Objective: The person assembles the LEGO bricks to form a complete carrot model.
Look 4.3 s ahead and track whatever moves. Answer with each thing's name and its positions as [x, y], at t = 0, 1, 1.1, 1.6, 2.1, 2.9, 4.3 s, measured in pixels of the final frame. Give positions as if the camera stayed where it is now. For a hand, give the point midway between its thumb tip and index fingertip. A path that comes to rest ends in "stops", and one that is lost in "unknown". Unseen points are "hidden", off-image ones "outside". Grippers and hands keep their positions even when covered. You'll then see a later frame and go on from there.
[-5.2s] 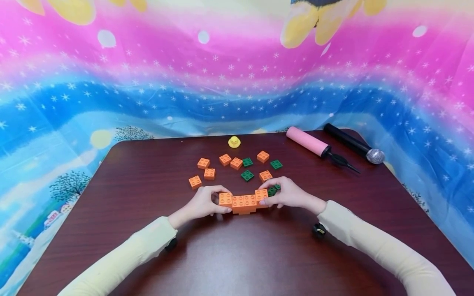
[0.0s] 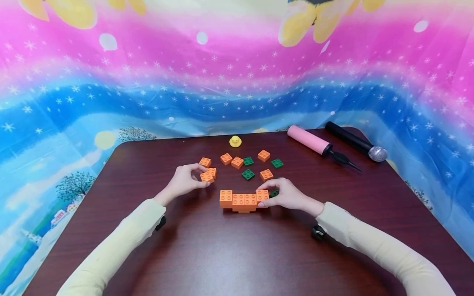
orange square brick: [207, 177] [237, 190] [237, 192] [237, 194] stops
left hand: [205, 178] [237, 192] [236, 193] [236, 196] stops

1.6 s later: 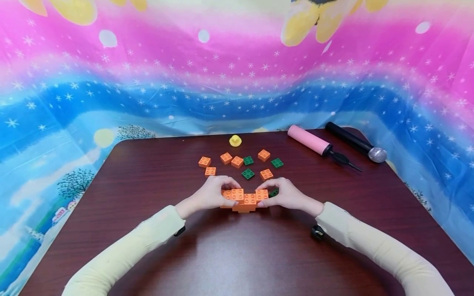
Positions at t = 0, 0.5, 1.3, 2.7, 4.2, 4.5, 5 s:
right hand: [253, 196] [253, 196] [253, 196] [253, 197] [260, 174] [259, 175] [255, 171]

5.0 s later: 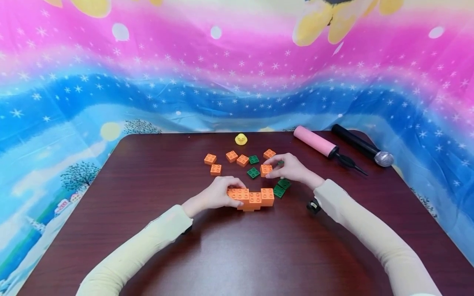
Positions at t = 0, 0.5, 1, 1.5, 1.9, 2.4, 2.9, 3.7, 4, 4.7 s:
orange square brick: [266, 170] [258, 184] [256, 190] stops
left hand: [241, 196] [241, 196] [241, 197] [241, 196] [241, 196] [241, 196] [241, 197] [241, 197] [241, 196] [216, 170]
right hand: [261, 170] [252, 184] [250, 190] [249, 194] [248, 195] [248, 194] [248, 195] [256, 192] stops

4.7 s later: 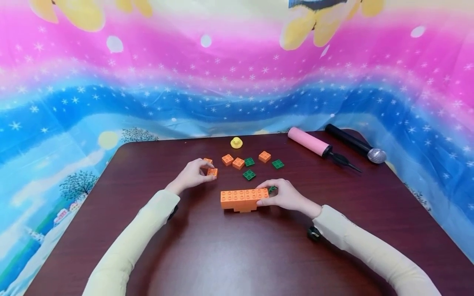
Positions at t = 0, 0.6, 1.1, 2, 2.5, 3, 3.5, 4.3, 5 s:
orange square brick: [213, 173] [216, 171] [217, 170] [223, 170] [230, 190] stops
left hand: [211, 173] [212, 171] [214, 170] [220, 171] [229, 191] [231, 191] stops

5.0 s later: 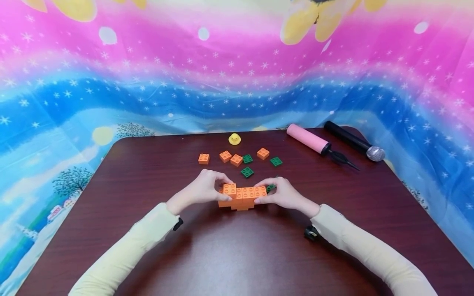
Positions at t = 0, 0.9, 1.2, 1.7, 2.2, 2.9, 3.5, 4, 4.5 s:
orange square brick: [263, 153] [263, 153] [263, 153] [263, 153] [263, 153] [261, 153] [255, 154] [244, 181] [242, 188]
right hand: [251, 193] [250, 195] [250, 194] [253, 186] [263, 148] [258, 151] [250, 152] [239, 180] [236, 188]

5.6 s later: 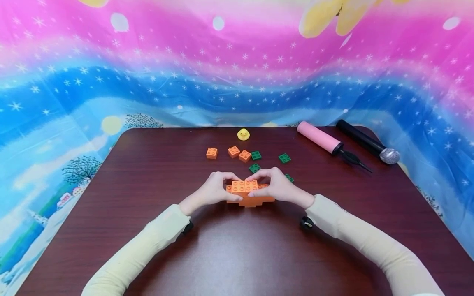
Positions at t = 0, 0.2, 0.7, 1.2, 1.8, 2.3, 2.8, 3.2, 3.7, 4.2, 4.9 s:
orange square brick: [244, 156] [244, 156] [244, 156] [244, 156] [244, 156] [244, 156] [243, 156] [243, 154] [256, 168] [268, 187] [264, 188]
right hand: [244, 187] [244, 187] [243, 188] [244, 187] [243, 152] [239, 152] [238, 154] [238, 152] [249, 166] [260, 186] [256, 186]

